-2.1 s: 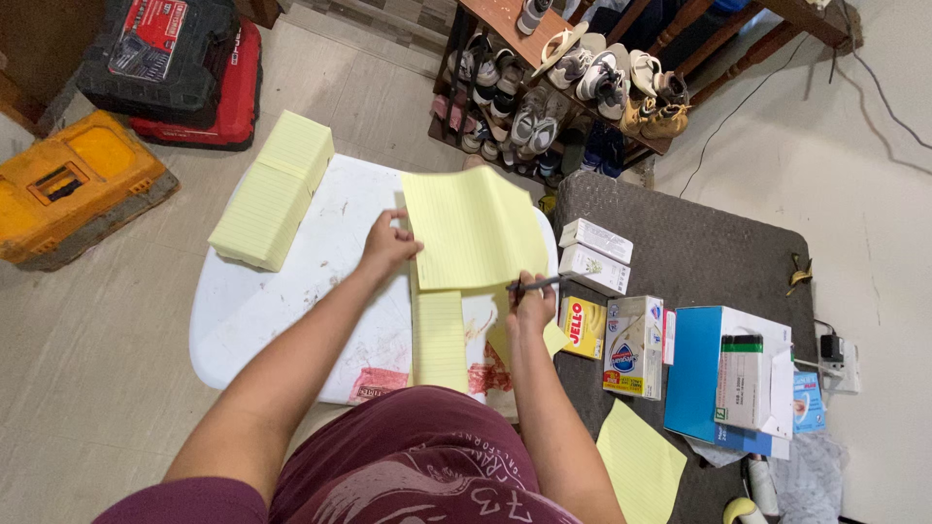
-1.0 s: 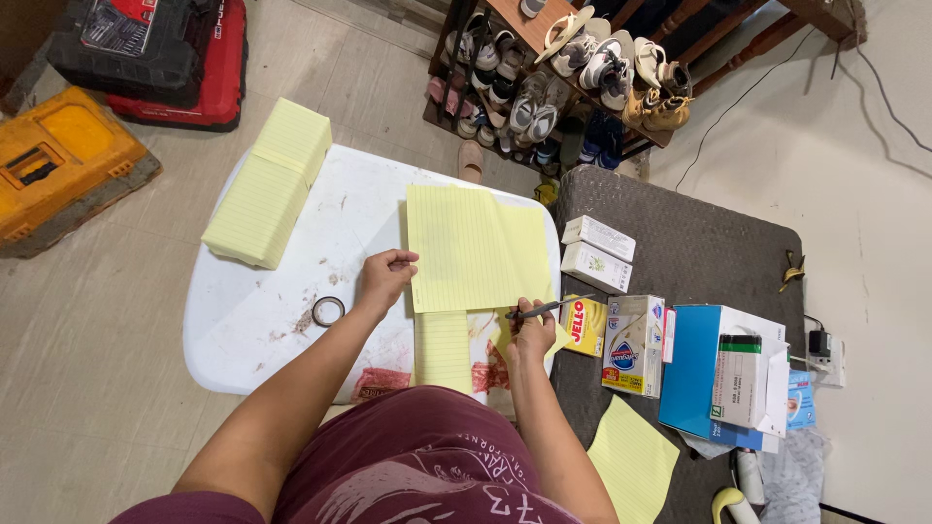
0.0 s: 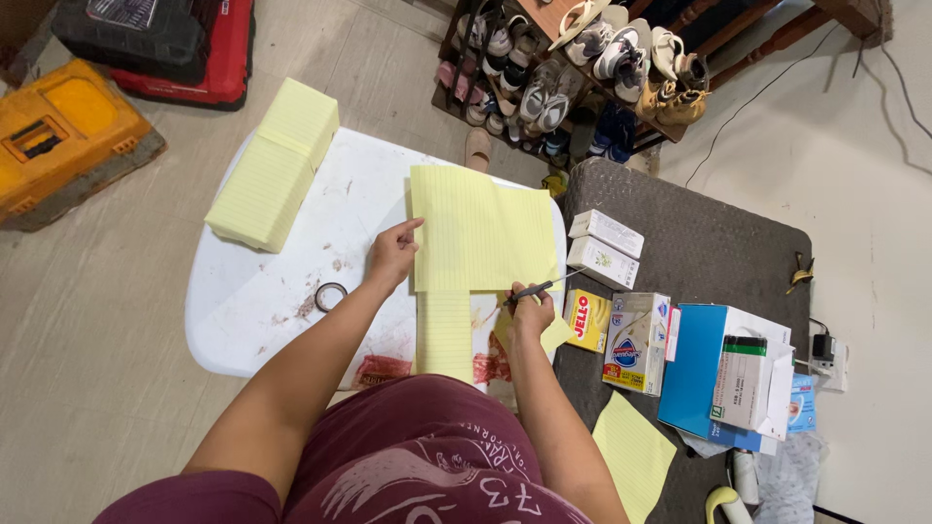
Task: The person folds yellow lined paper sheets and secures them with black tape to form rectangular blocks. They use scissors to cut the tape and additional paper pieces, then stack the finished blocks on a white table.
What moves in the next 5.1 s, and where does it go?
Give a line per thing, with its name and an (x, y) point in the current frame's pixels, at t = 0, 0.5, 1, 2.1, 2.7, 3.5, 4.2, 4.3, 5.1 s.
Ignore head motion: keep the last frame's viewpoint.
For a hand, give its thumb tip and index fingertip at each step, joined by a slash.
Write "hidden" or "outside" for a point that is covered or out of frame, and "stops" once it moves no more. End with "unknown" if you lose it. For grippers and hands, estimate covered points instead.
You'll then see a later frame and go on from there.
yellow lined paper sheet: (478, 233) (481, 234) (482, 235) (485, 232) (480, 230) (460, 253) (462, 253) (461, 252) (460, 260)
black-handled scissors: (542, 287) (534, 286) (534, 287) (525, 281) (544, 313) (488, 345) stops
left hand: (415, 248)/(420, 222) (425, 249)/(423, 220) (424, 250)/(421, 222) (455, 257)/(431, 239) (421, 241)/(410, 238) (424, 275)/(414, 271) stops
right hand: (517, 285)/(531, 286) (507, 288)/(521, 288) (507, 290)/(521, 289) (502, 284)/(513, 285) (522, 327)/(525, 313) (485, 378)/(471, 351) (490, 378)/(475, 349) (486, 380)/(474, 348) (481, 376)/(474, 356)

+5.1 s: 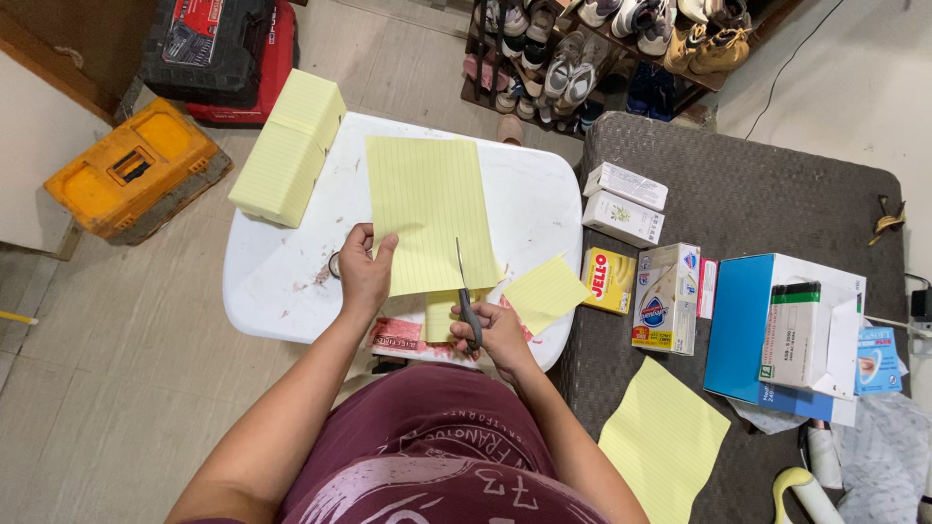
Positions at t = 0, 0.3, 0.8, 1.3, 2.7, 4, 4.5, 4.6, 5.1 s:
yellow lined paper sheet: (427, 215) (426, 216) (433, 218) (431, 219) (439, 236) (508, 279) (498, 257) (469, 245) (385, 261)
black-handled scissors: (465, 294) (464, 293) (469, 284) (467, 284) (471, 265) (553, 283) (587, 285) (584, 282) (542, 279)
left hand: (394, 235)/(388, 232) (393, 236)/(388, 233) (398, 238)/(393, 234) (397, 240)/(392, 236) (406, 255)/(404, 253) (485, 288)/(485, 277) (479, 274)/(473, 264) (452, 268)/(447, 260) (375, 286)/(369, 278)
right hand: (454, 326)/(454, 311) (453, 328)/(454, 310) (457, 315)/(458, 301) (458, 307)/(453, 305) (460, 289)/(461, 286) (528, 294)/(527, 295) (554, 297)/(567, 293) (550, 304)/(582, 286) (554, 289)/(553, 290)

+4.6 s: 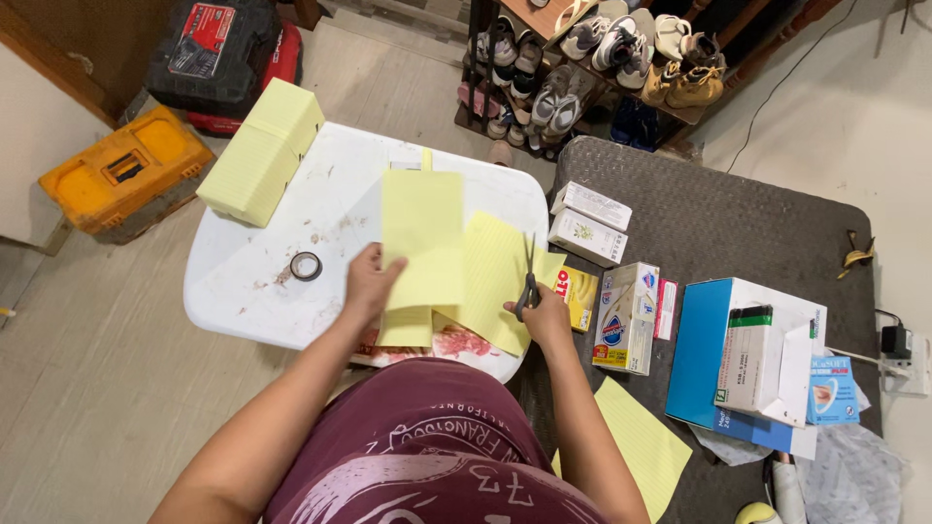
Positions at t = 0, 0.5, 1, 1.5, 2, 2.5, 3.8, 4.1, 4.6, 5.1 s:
yellow lined paper sheet: (422, 239) (335, 247) (303, 191) (258, 193) (254, 212) (266, 224) (376, 227) stops
black-handled scissors: (529, 279) (495, 279) (469, 282) stops
long box partly wrapped in yellow paper: (406, 323) (406, 323) (406, 323) (390, 240) (407, 219) stops
left hand: (403, 260)/(400, 253) (322, 270)/(318, 263) (276, 208)/(278, 193) (238, 215)/(242, 200) (235, 230)/(241, 219) (250, 241)/(254, 231) (334, 214)/(320, 192) (344, 224)/(334, 187) (386, 252)/(395, 208) (384, 251)/(391, 207)
right hand: (502, 304)/(537, 290) (512, 293)/(513, 294) (491, 296)/(509, 286) (382, 262)/(435, 206) (443, 247)/(431, 170) (443, 252)/(426, 186) (430, 216)/(441, 191) (435, 210)/(448, 190) (418, 232)/(425, 195) (431, 263)/(431, 207)

